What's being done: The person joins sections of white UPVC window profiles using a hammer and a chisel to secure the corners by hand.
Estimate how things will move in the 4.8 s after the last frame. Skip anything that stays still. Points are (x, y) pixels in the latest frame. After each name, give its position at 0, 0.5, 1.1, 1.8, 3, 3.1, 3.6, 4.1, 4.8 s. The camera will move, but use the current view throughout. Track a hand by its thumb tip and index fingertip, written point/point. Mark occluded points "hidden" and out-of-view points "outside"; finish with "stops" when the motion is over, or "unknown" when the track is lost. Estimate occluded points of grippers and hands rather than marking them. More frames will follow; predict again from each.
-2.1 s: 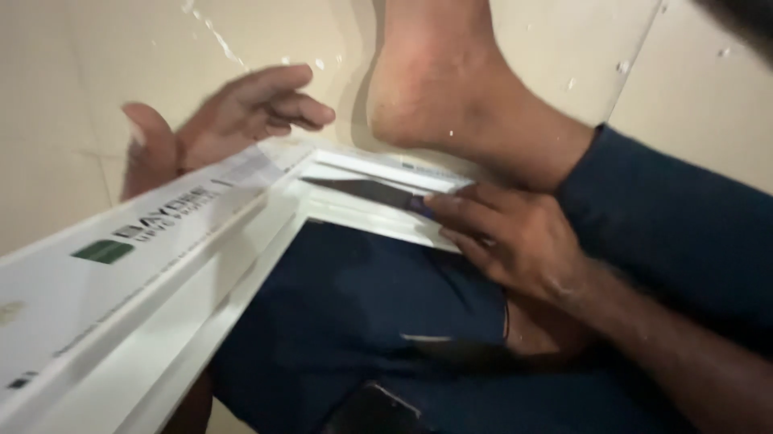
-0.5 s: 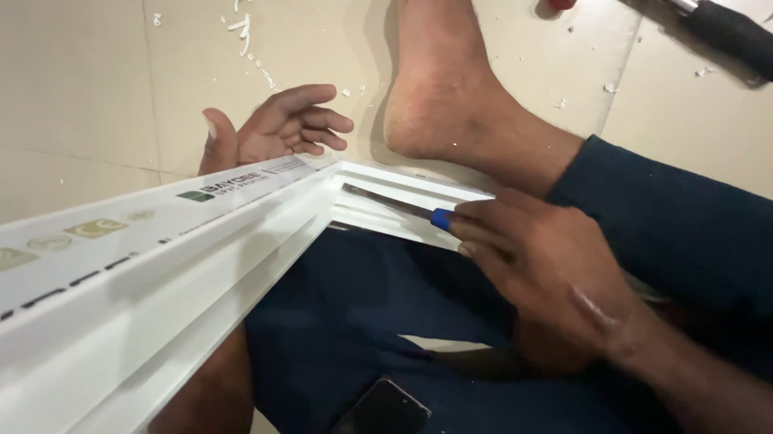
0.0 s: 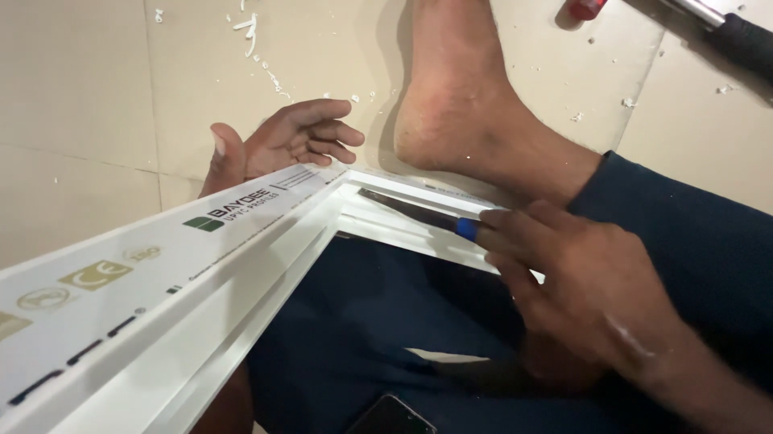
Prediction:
white UPVC window frame: (236, 259) (229, 262) (221, 276) (216, 267) (196, 280) (194, 282) (190, 278) (174, 260) (163, 215)
wooden-handled chisel with blue collar: (465, 228) (456, 233) (452, 239) (440, 235) (439, 240) (442, 237) (441, 240) (423, 276) (437, 267)
left hand: (199, 125)/(345, 111) (189, 134)/(338, 115) (181, 152)/(332, 124) (194, 136)/(339, 124) (201, 126)/(344, 108) (208, 133)/(346, 119) (237, 141)/(346, 120) (255, 125)/(352, 111) (223, 183)/(297, 132)
right hand: (490, 267)/(486, 226) (491, 275)/(471, 237) (489, 288)/(469, 245) (471, 279)/(463, 244) (463, 271)/(460, 235) (464, 272)/(461, 238) (469, 265)/(461, 235) (445, 310)/(438, 270) (450, 299)/(441, 260)

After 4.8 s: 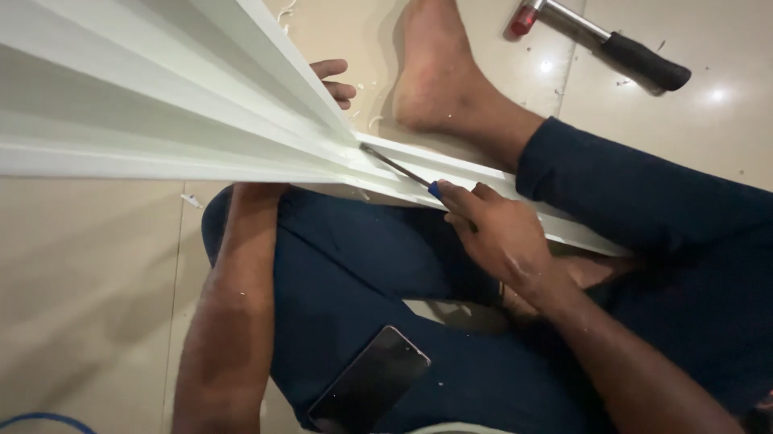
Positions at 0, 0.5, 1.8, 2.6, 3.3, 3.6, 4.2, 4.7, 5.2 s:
white UPVC window frame: (230, 115) (227, 139) (288, 153) (297, 124) (292, 136) (270, 133) (259, 154) (266, 143) (267, 145)
wooden-handled chisel with blue collar: (435, 189) (415, 169) (457, 168) (426, 151) (422, 154) (417, 148) (428, 156) stops
left hand: (280, 85)/(330, 63) (292, 73)/(351, 73) (276, 45)/(351, 70) (294, 18)/(362, 52) (294, 25)/(369, 55) (284, 19)/(363, 49) (265, 48)/(350, 65) (279, 33)/(359, 56) (273, 33)/(359, 57)
right hand: (446, 215)/(438, 184) (435, 192)/(419, 166) (480, 196)/(464, 167) (442, 173)/(435, 149) (439, 184)/(432, 154) (443, 178)/(426, 158) (444, 183)/(440, 159) (458, 191)/(437, 152) (452, 189)/(444, 158)

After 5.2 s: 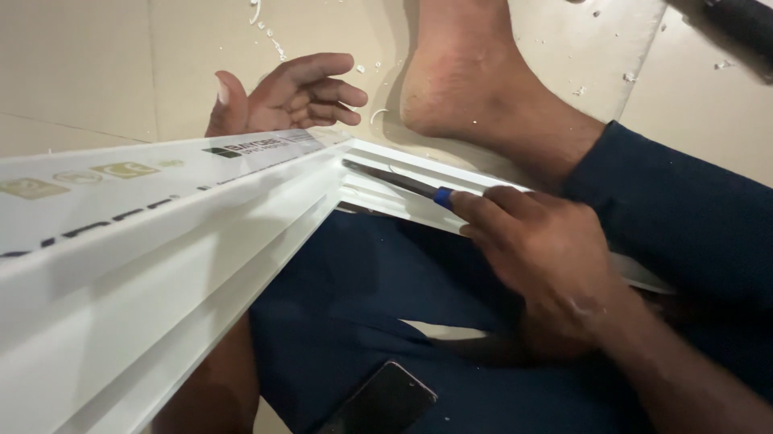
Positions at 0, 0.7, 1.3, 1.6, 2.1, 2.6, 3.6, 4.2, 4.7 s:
white UPVC window frame: (223, 211) (214, 219) (193, 214) (195, 207) (203, 194) (181, 172) outside outside hidden
wooden-handled chisel with blue collar: (442, 197) (442, 197) (431, 193) (430, 200) (434, 217) (427, 220) (636, 18) (673, 15) (673, 15)
left hand: (207, 71)/(346, 68) (220, 75)/(347, 74) (230, 83)/(347, 75) (212, 88)/(328, 71) (235, 104)/(318, 81) (220, 140)/(292, 84) (225, 104)/(252, 48) outside unknown
right hand: (466, 239)/(457, 200) (458, 215)/(462, 182) (447, 224)/(442, 197) (453, 232)/(445, 203) (446, 252)/(447, 221) (438, 241)/(451, 213) (646, 47)/(658, 12) (734, 64)/outside unknown

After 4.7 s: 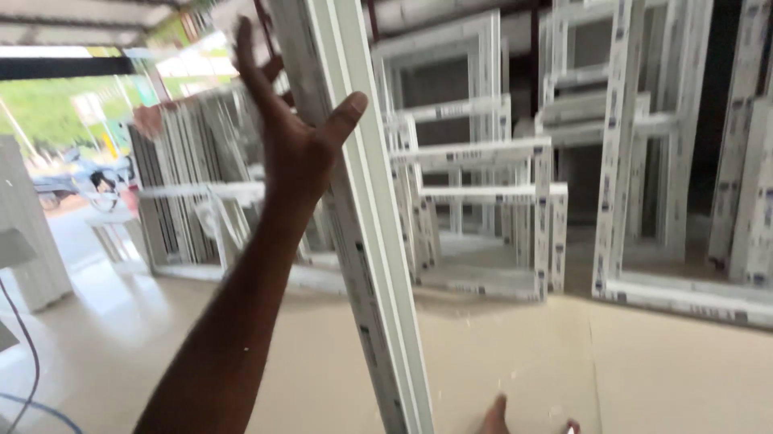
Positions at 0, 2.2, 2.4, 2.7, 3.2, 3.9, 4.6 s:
white UPVC window frame: (368, 217) hidden hidden (368, 403) outside outside outside

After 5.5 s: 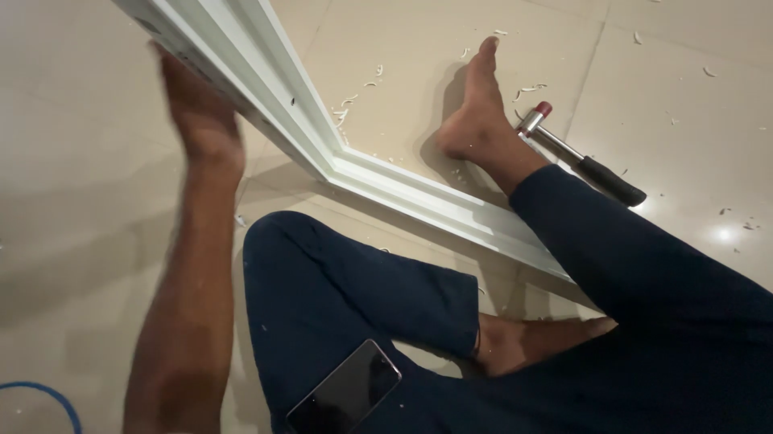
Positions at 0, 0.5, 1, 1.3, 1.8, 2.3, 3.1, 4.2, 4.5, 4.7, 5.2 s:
white UPVC window frame: (332, 163) (377, 162) (386, 152) (363, 166) (357, 152) (404, 192) stops
wooden-handled chisel with blue collar: (589, 179) (589, 179) (589, 179) (584, 182) (660, 126) (468, 228) (468, 205) (470, 215) stops
red-tipped mallet with black grip: (577, 159) (577, 159) (577, 159) (577, 159) (577, 159) (577, 159) (577, 159) (677, 316) (639, 344) outside (656, 375)
left hand: (171, 60)/(189, 32) (291, 83)/(304, 52) (298, 127)/(316, 104) (338, 167)/(349, 152) (360, 169)/(367, 152) (372, 212)/(357, 184) (510, 255)/(512, 233) (517, 260)/(517, 236) (513, 262)/(518, 239) (514, 260)/(520, 235) (517, 260)/(521, 233)
right hand: (448, 120)/(496, 40) (483, 133)/(513, 58) (589, 201)/(601, 182) (598, 211)/(608, 198) (660, 187)/(686, 180) (498, 294)/(505, 264) (594, 204)/(631, 162) (640, 327)/(664, 313) (575, 399)/(588, 379) outside/(602, 408) (570, 412)/(573, 393)

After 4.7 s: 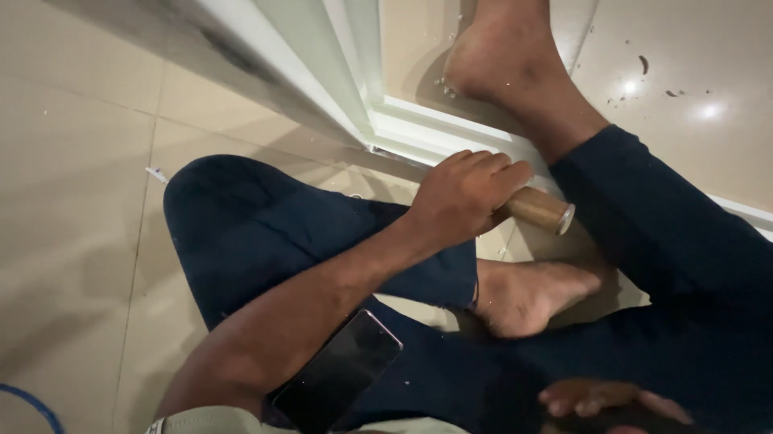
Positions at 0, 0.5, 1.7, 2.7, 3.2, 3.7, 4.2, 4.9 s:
wooden-handled chisel with blue collar: (473, 187) (475, 184) (489, 199) (487, 184) (487, 188) (493, 193) (493, 195) (502, 181)
red-tipped mallet with black grip: (616, 422) (658, 332) (596, 276) (655, 282) (635, 257) (718, 308) (641, 266) (631, 260)
left hand: (510, 204)/(523, 175) (513, 203)/(525, 173) (534, 198)/(579, 181) (530, 192)/(541, 166) (537, 191)/(540, 175) (530, 200)/(535, 181) (526, 203)/(533, 184) (531, 190)/(538, 165)
right hand: (626, 386)/(590, 357) (559, 367)/(562, 344) (558, 332)/(545, 311) (596, 340)/(613, 315) (588, 325)/(595, 302) (605, 353)/(627, 325) (590, 331)/(595, 309) (588, 327)/(596, 304)

